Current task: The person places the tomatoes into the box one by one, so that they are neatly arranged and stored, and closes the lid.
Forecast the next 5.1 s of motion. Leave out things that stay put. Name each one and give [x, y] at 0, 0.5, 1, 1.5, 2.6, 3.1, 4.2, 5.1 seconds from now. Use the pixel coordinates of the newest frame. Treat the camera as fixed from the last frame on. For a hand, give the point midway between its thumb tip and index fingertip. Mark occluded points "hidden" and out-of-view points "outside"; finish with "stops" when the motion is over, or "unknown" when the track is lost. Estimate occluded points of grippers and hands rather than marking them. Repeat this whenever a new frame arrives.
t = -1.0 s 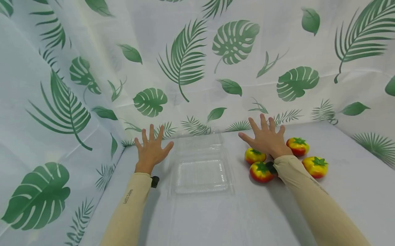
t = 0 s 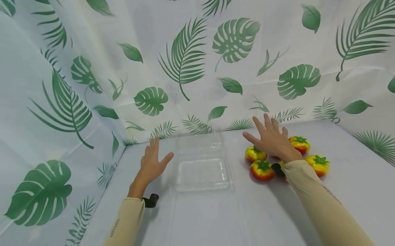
red and yellow tomato: [318, 165] [318, 165] [318, 165] [318, 165] [318, 165] [315, 165] [298, 141] [234, 135]
left hand: [172, 145] [186, 165] stops
right hand: [255, 126] [269, 128] [308, 134] [319, 143] [319, 154] [323, 159] [307, 134] [241, 132]

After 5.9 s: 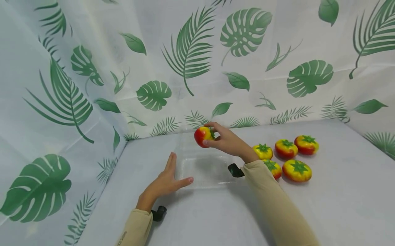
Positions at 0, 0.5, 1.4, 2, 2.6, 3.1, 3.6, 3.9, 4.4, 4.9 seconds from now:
red and yellow tomato: [204, 137] [192, 150] [187, 158] stops
right hand: [210, 135] [197, 149] [192, 156] [192, 156] [205, 144] [236, 138] [270, 128] [286, 126] [314, 132] [313, 140]

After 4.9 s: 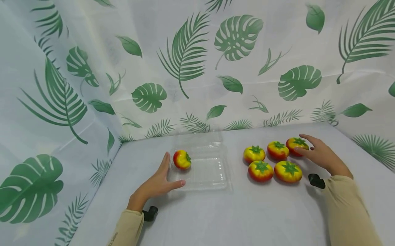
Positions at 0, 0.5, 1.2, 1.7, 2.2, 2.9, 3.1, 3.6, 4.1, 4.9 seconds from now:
red and yellow tomato: [297, 146] [297, 146] [302, 142] [300, 134] [282, 129] [254, 132] [242, 137] [216, 153] [197, 167] [184, 173]
right hand: [303, 142] [301, 144] [309, 140] [304, 131] [284, 127] [258, 132] [247, 137] [221, 153] [203, 166] [190, 170]

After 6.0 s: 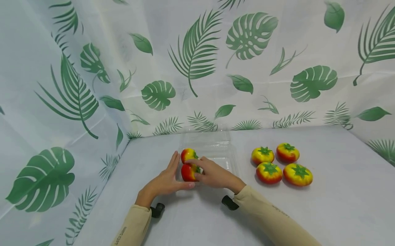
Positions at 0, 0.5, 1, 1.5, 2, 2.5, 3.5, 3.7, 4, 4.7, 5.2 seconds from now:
right hand: [196, 169] [197, 169] [197, 169] [195, 168] [200, 151] [195, 157] [197, 158] [196, 158] [197, 155] [236, 138] [291, 135]

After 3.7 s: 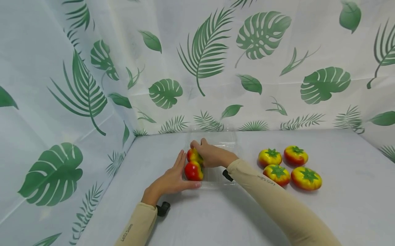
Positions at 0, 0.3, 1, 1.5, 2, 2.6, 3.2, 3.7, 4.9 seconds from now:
red and yellow tomato: [296, 156] [296, 156] [296, 156] [296, 156] [296, 156] [299, 156] [308, 155] [307, 148] [245, 139]
right hand: [202, 158] [203, 154] [244, 139] [300, 138] [315, 152] [304, 155] [316, 155] [311, 144] [250, 139]

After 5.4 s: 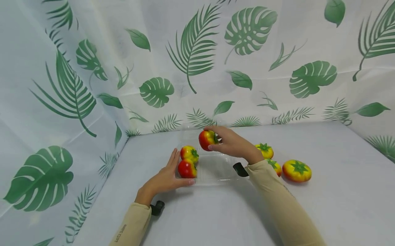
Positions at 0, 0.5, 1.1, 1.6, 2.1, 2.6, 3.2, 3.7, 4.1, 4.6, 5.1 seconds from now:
red and yellow tomato: [209, 140] [206, 149] [206, 154] stops
right hand: [213, 138] [210, 149] [210, 154] stops

